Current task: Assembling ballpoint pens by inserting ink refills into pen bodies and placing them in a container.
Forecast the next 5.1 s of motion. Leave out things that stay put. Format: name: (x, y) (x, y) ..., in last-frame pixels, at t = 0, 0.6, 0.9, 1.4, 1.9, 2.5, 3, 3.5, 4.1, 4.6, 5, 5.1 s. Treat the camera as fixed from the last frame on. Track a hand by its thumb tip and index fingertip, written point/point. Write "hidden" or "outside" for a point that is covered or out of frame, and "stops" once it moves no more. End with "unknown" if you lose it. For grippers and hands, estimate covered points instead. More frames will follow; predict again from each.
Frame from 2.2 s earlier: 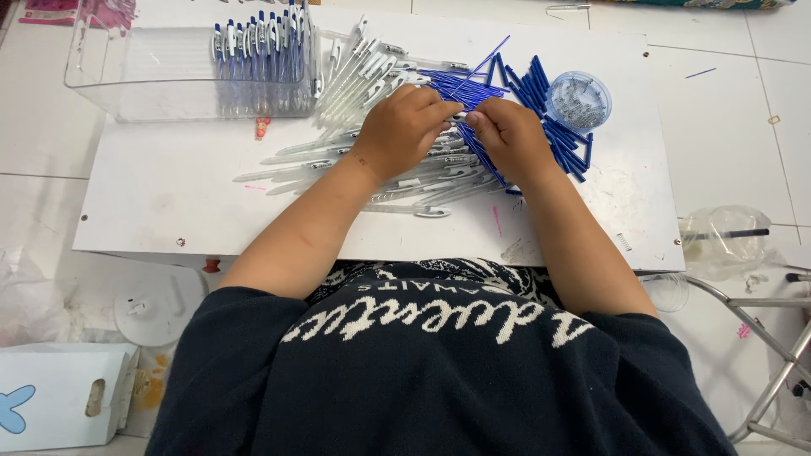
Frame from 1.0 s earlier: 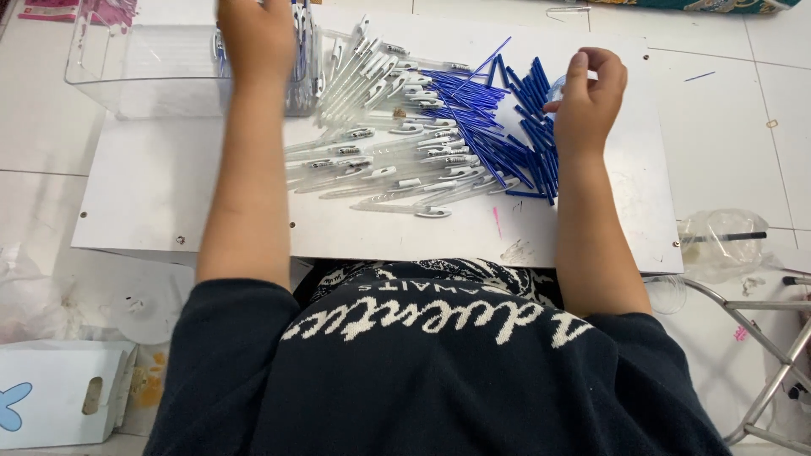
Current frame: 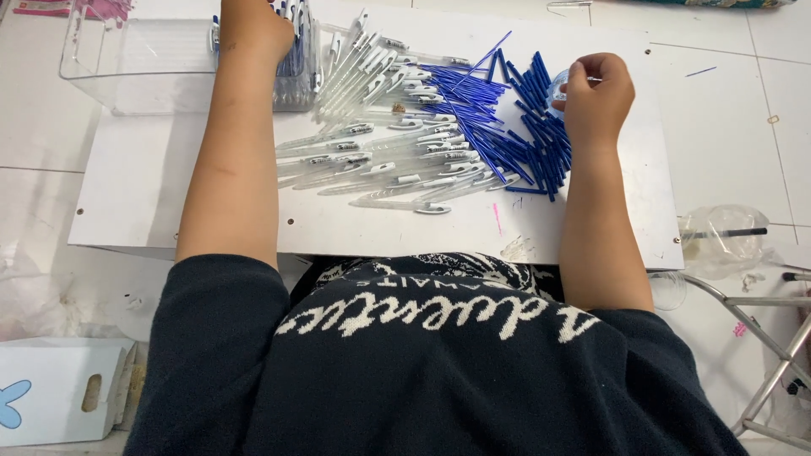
clear pen with white clip: hidden hidden hidden hidden hidden (448, 119) (453, 122) (449, 127) (450, 128) (441, 110) (441, 108) (432, 108)
left hand: (272, 9)/outside (296, 29)/(285, 20) (343, 21)/(350, 13) (439, 143)/(435, 138) (439, 148)/(436, 146) (441, 129)/(447, 118) (442, 125)/(453, 115) (445, 133)/(452, 113) (448, 134)/(453, 120) (438, 117)/(445, 103) (435, 112)/(441, 105) (436, 109)/(435, 103)
right hand: (578, 65)/(578, 62) (566, 97)/(571, 94) (562, 99)/(562, 97) (561, 100)/(564, 96) (556, 102)/(558, 97) (565, 80)/(563, 75) (466, 125)/(460, 119) (462, 121)/(454, 118) (458, 123)/(457, 123) (503, 118)/(504, 109) (504, 120)/(500, 114) (510, 102)/(504, 99)

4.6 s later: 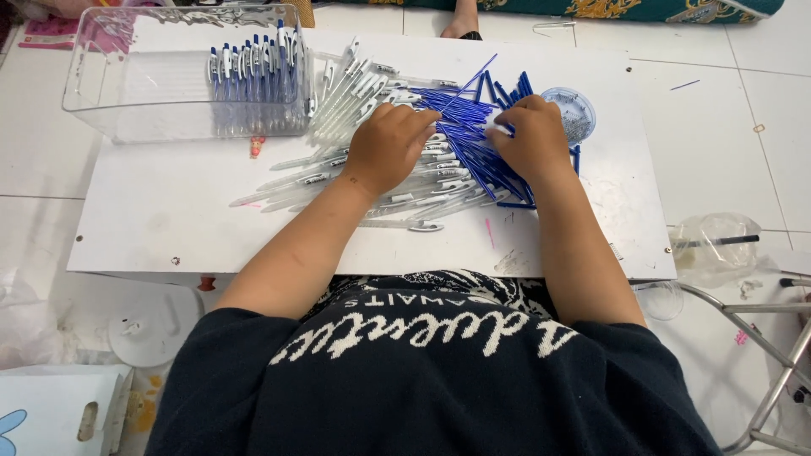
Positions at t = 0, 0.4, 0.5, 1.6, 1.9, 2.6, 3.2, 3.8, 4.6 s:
clear pen with white clip: (433, 124) (434, 123) (425, 122) (418, 114) (420, 117) (412, 110) (439, 124) (447, 136) (339, 37)
left hand: (431, 130)/(437, 117) (428, 126)/(433, 119) (428, 123)/(427, 118) (413, 111)/(414, 105) (418, 118)/(418, 110) (410, 115)/(422, 89) (433, 130)/(447, 113) (443, 140)/(454, 126) (342, 46)/(342, 29)
right hand: (496, 130)/(496, 120) (497, 131)/(493, 125) (502, 114)/(495, 111) (495, 101)/(492, 101) (499, 103)/(495, 102) (504, 145)/(505, 134) (471, 118)/(468, 115) (454, 137)/(456, 126) (521, 88)/(528, 64)

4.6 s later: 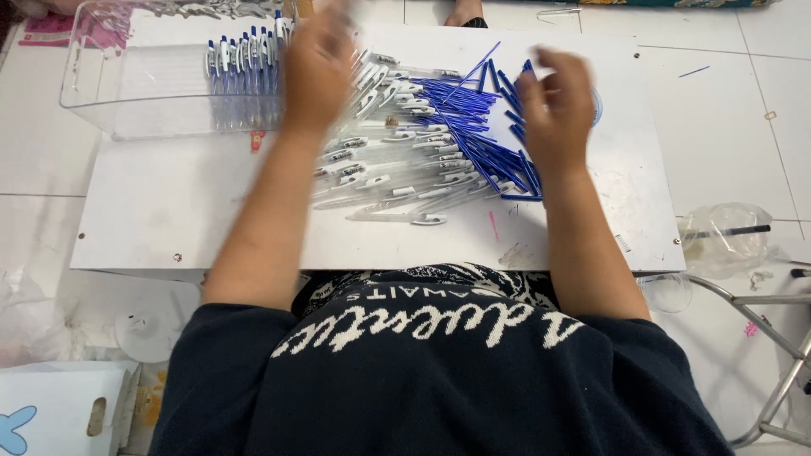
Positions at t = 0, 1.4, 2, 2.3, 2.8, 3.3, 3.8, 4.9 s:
clear pen with white clip: hidden hidden (382, 59) (433, 88) (418, 80) (423, 83) (425, 87) (431, 89)
left hand: (343, 37)/(343, 19) (368, 104)/(369, 102) (378, 95)/(389, 84) (412, 105)/(425, 89) (413, 92)/(407, 78) (418, 92)/(415, 83) (417, 96)/(422, 79) (419, 95)/(430, 82)
right hand: (524, 80)/(532, 55) (566, 95)/(566, 93) (564, 92)/(560, 94) (570, 90)/(570, 92) (556, 107)/(558, 99) (553, 102)/(557, 89) (556, 93)/(553, 87) (488, 90)/(486, 70)

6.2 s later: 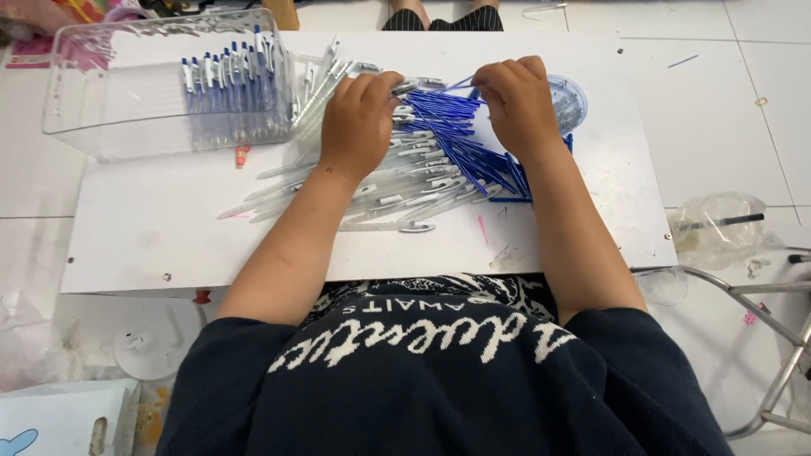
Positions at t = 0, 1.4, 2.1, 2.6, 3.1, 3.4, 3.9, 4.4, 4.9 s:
clear pen with white clip: (400, 87) (409, 100) (420, 101) (431, 113) (438, 124) (445, 123) (438, 121) (347, 82) hidden
dark blue pen plunger: hidden hidden hidden (457, 108) (460, 121) (468, 121) (461, 115) hidden hidden
left hand: (392, 103)/(399, 81) (403, 111)/(409, 94) (412, 113)/(418, 97) (425, 121)/(433, 100) (432, 132)/(441, 114) (435, 133)/(442, 113) (434, 132)/(439, 108) (401, 95)/(405, 67) (353, 71)/(357, 42)
right hand: (483, 86)/(474, 85) (505, 93)/(508, 84) (505, 143)/(506, 131) (466, 114)/(463, 108) (461, 121)/(460, 111) (472, 106)/(464, 94) (462, 121)/(467, 110) (505, 88)/(512, 64) (554, 74)/(558, 59)

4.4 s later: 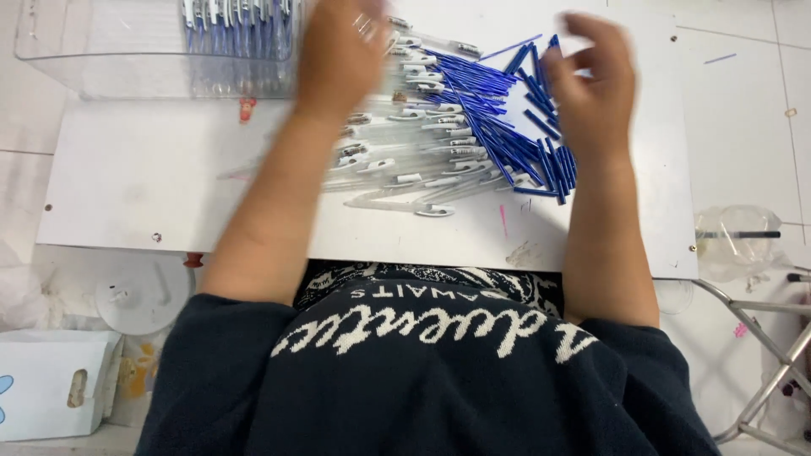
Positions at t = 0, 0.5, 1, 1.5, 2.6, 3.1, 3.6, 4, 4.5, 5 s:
clear pen with white clip: hidden hidden hidden (349, 10) (442, 42) (431, 43) (460, 67) (469, 80) (473, 83) (447, 50)
left hand: (428, 49)/(438, 14) (372, 12)/outside (351, 29)/outside (367, 46)/(348, 27) (429, 58)/(436, 37) (416, 59)/(427, 34) (442, 77)/(467, 55) (443, 91)/(477, 64) (456, 90)/(477, 69) (440, 59)/(454, 34)
right hand: (551, 53)/(566, 23) (607, 40)/(615, 22) (649, 44)/(651, 41) (598, 77)/(599, 73) (606, 55)/(614, 57) (618, 50)/(613, 68) (537, 64)/(522, 44) (498, 79)/(502, 44) (492, 88)/(492, 48) (496, 98)/(493, 93)

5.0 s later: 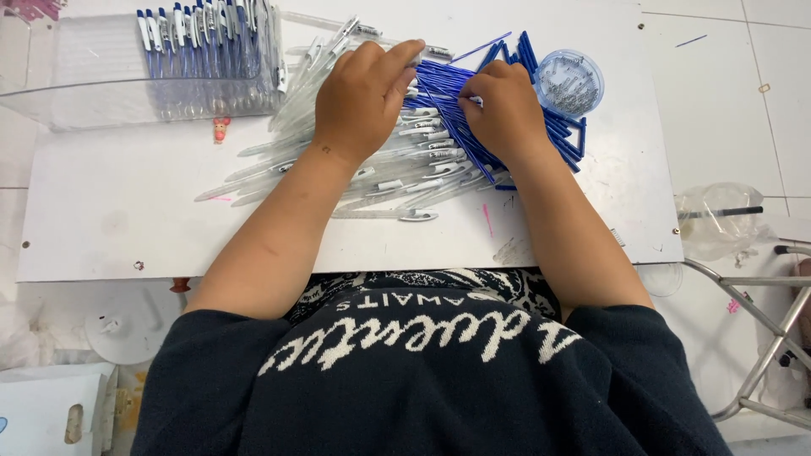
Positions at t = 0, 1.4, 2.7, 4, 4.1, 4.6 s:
clear pen with white clip: (413, 61) (424, 83) (417, 72) (424, 75) (429, 80) hidden
dark blue pen plunger: hidden hidden (497, 98) (457, 72) (455, 78) hidden
left hand: (407, 70)/(418, 44) (419, 87)/(430, 73) (406, 80)/(418, 59) (424, 86)/(425, 64) (426, 89)/(428, 71) outside
right hand: (468, 103)/(465, 99) (472, 78)/(466, 79) (504, 102)/(502, 96) (471, 74)/(473, 74) (465, 82)/(467, 79) (558, 33)/(571, 10)

